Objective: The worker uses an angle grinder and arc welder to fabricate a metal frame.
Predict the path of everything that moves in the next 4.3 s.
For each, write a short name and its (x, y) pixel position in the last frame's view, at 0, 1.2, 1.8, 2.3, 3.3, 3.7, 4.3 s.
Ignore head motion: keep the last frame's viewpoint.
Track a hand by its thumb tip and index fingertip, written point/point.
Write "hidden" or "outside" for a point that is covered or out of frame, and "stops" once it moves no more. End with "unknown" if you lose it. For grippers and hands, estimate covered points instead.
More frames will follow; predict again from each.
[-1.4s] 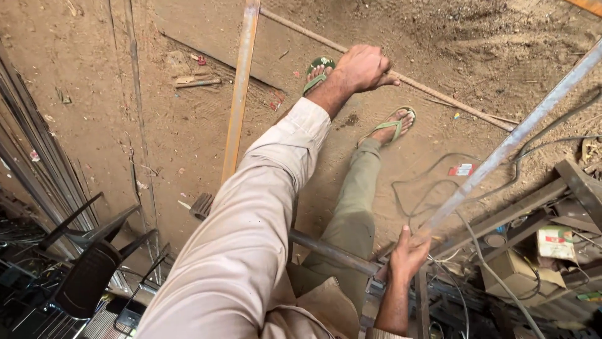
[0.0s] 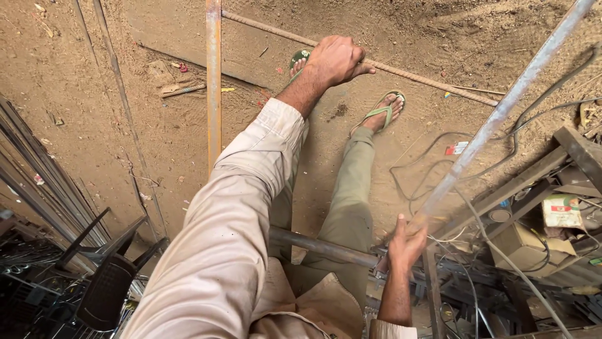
left hand: (375, 74)/(353, 63) (364, 67)/(336, 59) (359, 66)/(336, 59) (371, 73)/(350, 64) (372, 73)/(350, 62) (370, 77)/(349, 63) (362, 68)/(338, 57)
right hand: (401, 217)/(424, 218) (400, 210)/(419, 210) (405, 209)/(420, 208) (399, 216)/(412, 215) (460, 201)/(447, 193) (417, 191)/(422, 188) (416, 183)/(429, 181)

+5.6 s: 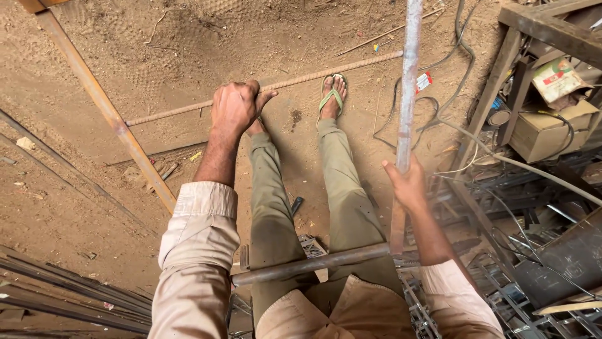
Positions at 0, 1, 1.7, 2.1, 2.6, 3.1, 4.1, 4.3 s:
left hand: (276, 95)/(251, 98) (280, 93)/(261, 94) (282, 96)/(262, 94) (283, 95)/(262, 96) (283, 95)/(262, 94) (283, 94)/(261, 94) (268, 97)/(244, 100) (262, 98)/(239, 100)
right hand: (385, 163)/(396, 152) (389, 165)/(397, 161) (387, 165)/(396, 156) (390, 164)/(399, 156) (388, 165)/(399, 156) (388, 164)/(398, 156) (375, 165)/(387, 156) (373, 163)/(385, 157)

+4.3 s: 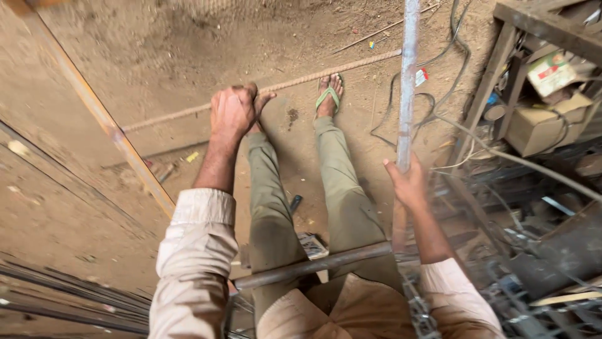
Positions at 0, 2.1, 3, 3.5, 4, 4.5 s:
steel frame with rebar crossbar: (277, 88) (292, 71) stops
red and blue welding electrode holder: hidden hidden (517, 77) (478, 63) (511, 66) (489, 78)
left hand: (274, 97)/(250, 99) (287, 81)/(262, 85) stops
right hand: (385, 162)/(397, 155) outside (508, 109)/(489, 92) (475, 92)/(459, 87) (480, 103)/(494, 78) (435, 114)/(471, 92)

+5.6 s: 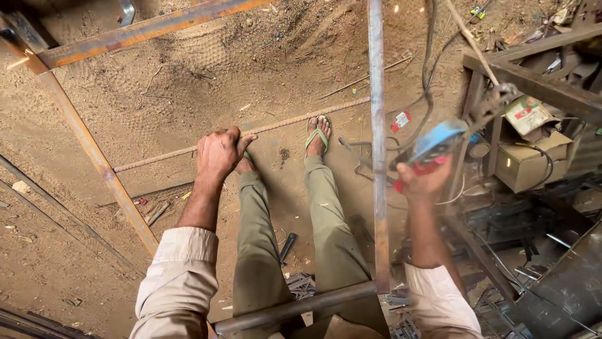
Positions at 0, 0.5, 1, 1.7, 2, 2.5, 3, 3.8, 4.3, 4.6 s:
red and blue welding electrode holder: (450, 137) (424, 130) (433, 139) (433, 138) (435, 136) (434, 138) (436, 137) (438, 138) (434, 138) (433, 136)
right hand: (399, 163)/(431, 139) (380, 163)/(415, 138) (386, 164)/(425, 142) (389, 166)/(428, 135) (390, 163)/(427, 134) (388, 164)/(423, 141) (391, 165)/(429, 139) (392, 166)/(437, 140) (390, 165)/(430, 140) (390, 165)/(430, 138)

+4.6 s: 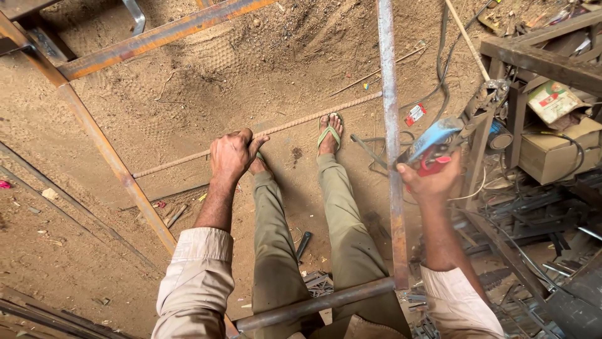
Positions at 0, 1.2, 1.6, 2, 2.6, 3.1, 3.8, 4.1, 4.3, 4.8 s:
steel frame with rebar crossbar: (272, 131) (272, 131) (272, 132) (273, 132) (273, 134) (260, 112) (273, 121) (272, 127) stops
red and blue welding electrode holder: (447, 135) (439, 131) (437, 127) (459, 122) (451, 124) (416, 93) (438, 130) (428, 127) stops
left hand: (268, 140)/(247, 146) (267, 141)/(245, 146) (268, 143)/(245, 149) (268, 141)/(246, 147) (267, 143)/(248, 146) (252, 120)/(233, 125) (264, 138)/(251, 139) (268, 138)/(246, 142) stops
right hand: (402, 165)/(444, 136) (398, 162)/(429, 139) (396, 157)/(429, 136) (414, 158)/(439, 132) (413, 157)/(438, 135) (381, 127)/(408, 119) (396, 150)/(429, 148) (386, 151)/(421, 137) (386, 147)/(422, 137) (382, 149)/(417, 140)

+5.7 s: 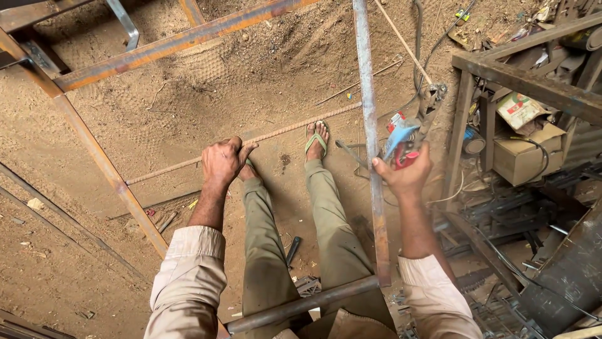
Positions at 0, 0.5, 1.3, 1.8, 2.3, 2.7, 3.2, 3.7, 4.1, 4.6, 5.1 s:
right hand: (374, 158)/(405, 147) (374, 158)/(407, 137) (375, 155)/(405, 133) (375, 154)/(405, 133) (376, 154)/(404, 137) (381, 156)/(419, 135) (377, 154)/(409, 140) (378, 150)/(409, 135) (378, 152)/(410, 129) (380, 154)/(412, 143) (380, 153)/(411, 136)

